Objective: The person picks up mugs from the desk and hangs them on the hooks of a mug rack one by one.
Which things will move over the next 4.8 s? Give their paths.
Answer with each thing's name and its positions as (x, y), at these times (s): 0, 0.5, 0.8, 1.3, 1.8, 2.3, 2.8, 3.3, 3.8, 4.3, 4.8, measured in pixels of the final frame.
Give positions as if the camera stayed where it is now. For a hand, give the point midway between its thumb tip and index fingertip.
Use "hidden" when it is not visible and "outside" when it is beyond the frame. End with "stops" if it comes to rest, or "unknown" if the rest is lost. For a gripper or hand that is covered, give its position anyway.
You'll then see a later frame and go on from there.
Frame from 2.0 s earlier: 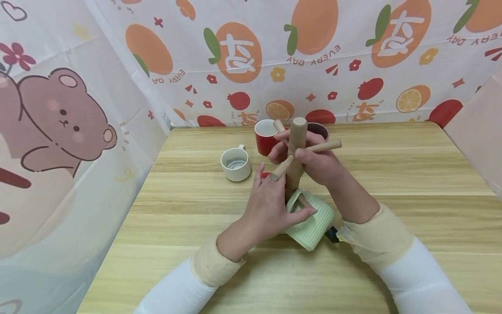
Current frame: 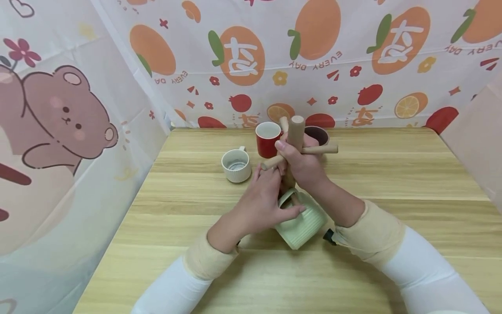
pale green ribbed mug: (300, 222) (282, 222) (275, 219) stops
left hand: (285, 189) (275, 181) (272, 180) (268, 181) stops

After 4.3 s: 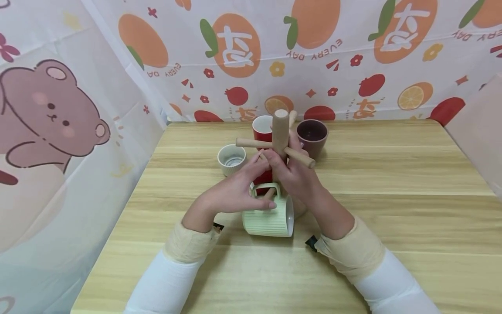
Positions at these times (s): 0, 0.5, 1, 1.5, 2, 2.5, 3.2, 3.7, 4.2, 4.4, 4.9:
purple mug: (312, 136) (312, 136) (312, 136) (305, 139) (304, 137) (312, 140) (343, 126) (369, 127) (363, 157) (361, 171) (353, 211)
left hand: (266, 181) (266, 181) (265, 183) (266, 185) (265, 184) (265, 184) (258, 182) (235, 198) (249, 196) (263, 201) (296, 232)
right hand: (255, 143) (260, 143) (302, 117) (281, 128) (281, 131) (298, 125) (353, 107) (381, 108) unknown

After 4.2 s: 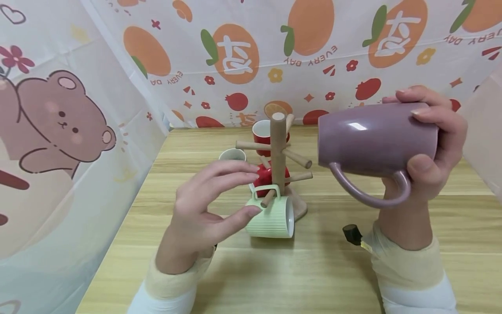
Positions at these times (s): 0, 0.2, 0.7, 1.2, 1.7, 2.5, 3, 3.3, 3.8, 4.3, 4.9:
purple mug: (350, 155) (348, 167) (340, 203) (322, 205) (310, 207) (332, 195) (362, 210) (360, 203) (343, 186) (335, 183) (330, 187)
left hand: (246, 193) (259, 197) (290, 226) (289, 231) (270, 205) (261, 201) (254, 184) (270, 175) stops

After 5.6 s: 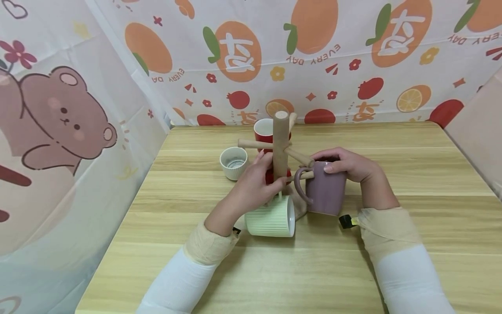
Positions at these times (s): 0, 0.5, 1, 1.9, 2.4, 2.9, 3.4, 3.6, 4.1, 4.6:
purple mug: (325, 188) (313, 188) (307, 191) (307, 191) (305, 188) (302, 193) stops
right hand: (305, 166) (297, 167) (292, 169) (290, 168) (289, 167) (290, 170) (287, 167) (289, 161) (290, 140) (263, 143)

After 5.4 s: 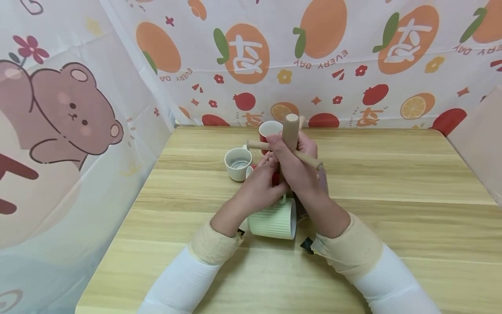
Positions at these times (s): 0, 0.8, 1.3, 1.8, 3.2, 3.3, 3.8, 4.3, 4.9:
wooden mug rack: (288, 159) (293, 159) (308, 157) (318, 157) stops
purple mug: (321, 183) (326, 182) (320, 203) (329, 200) (335, 201) stops
white ribbed mug: (238, 164) (238, 164) (238, 164) (238, 164) (238, 164) (238, 164) (238, 164) (255, 160) (260, 160)
pale green ribbed mug: (272, 221) (276, 221) (292, 220) (302, 220) (319, 212) stops
left hand: (277, 171) (281, 173) (293, 175) (304, 174) (257, 157) (252, 156) (244, 157) (243, 162) (239, 153)
right hand: (259, 139) (264, 139) (281, 139) (293, 138) (297, 136) stops

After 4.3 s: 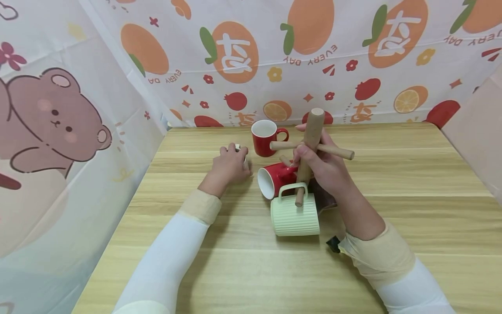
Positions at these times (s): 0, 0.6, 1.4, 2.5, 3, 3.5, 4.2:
white ribbed mug: (237, 161) (240, 161) (243, 147) (287, 190) (309, 187) (324, 192) (374, 198)
left hand: (235, 162) (231, 153) (213, 128) (276, 195) (302, 200) (324, 211) (357, 211)
right hand: (285, 136) (285, 135) (285, 138) (355, 135) (322, 185) (306, 181) (351, 176)

